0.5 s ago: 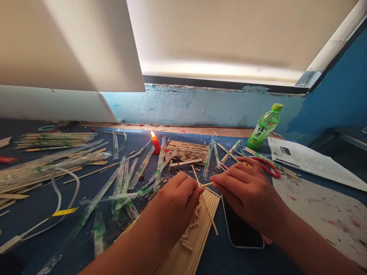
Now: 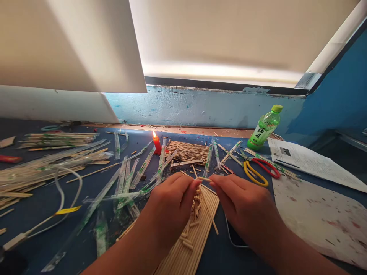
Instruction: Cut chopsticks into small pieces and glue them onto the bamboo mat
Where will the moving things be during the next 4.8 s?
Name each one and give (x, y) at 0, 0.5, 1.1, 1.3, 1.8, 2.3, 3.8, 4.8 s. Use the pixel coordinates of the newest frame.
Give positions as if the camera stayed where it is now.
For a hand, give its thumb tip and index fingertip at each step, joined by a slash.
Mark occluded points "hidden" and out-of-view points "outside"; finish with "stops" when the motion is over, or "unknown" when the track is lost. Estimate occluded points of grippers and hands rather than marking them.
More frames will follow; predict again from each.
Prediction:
wooden chopstick: (209, 180) (207, 195) (207, 196) (207, 196) (207, 195) (207, 195) (223, 173) (216, 166)
scissors with red and yellow handles: (256, 166) (256, 166) (256, 166) (256, 166) (256, 166) (256, 166) (252, 164) (225, 208)
left hand: (196, 183)/(194, 199) (208, 186)/(207, 213) (210, 189)/(211, 218) (210, 189)/(212, 219) (211, 188)/(214, 218) (207, 186)/(217, 218) (203, 189)/(208, 204) (195, 185)/(197, 197)
right hand: (218, 186)/(212, 183) (216, 193)/(210, 195) (215, 195)/(210, 196) (215, 195)/(210, 196) (215, 194)/(206, 195) (216, 194)/(207, 194) (254, 170)/(255, 160) (223, 237)/(206, 187)

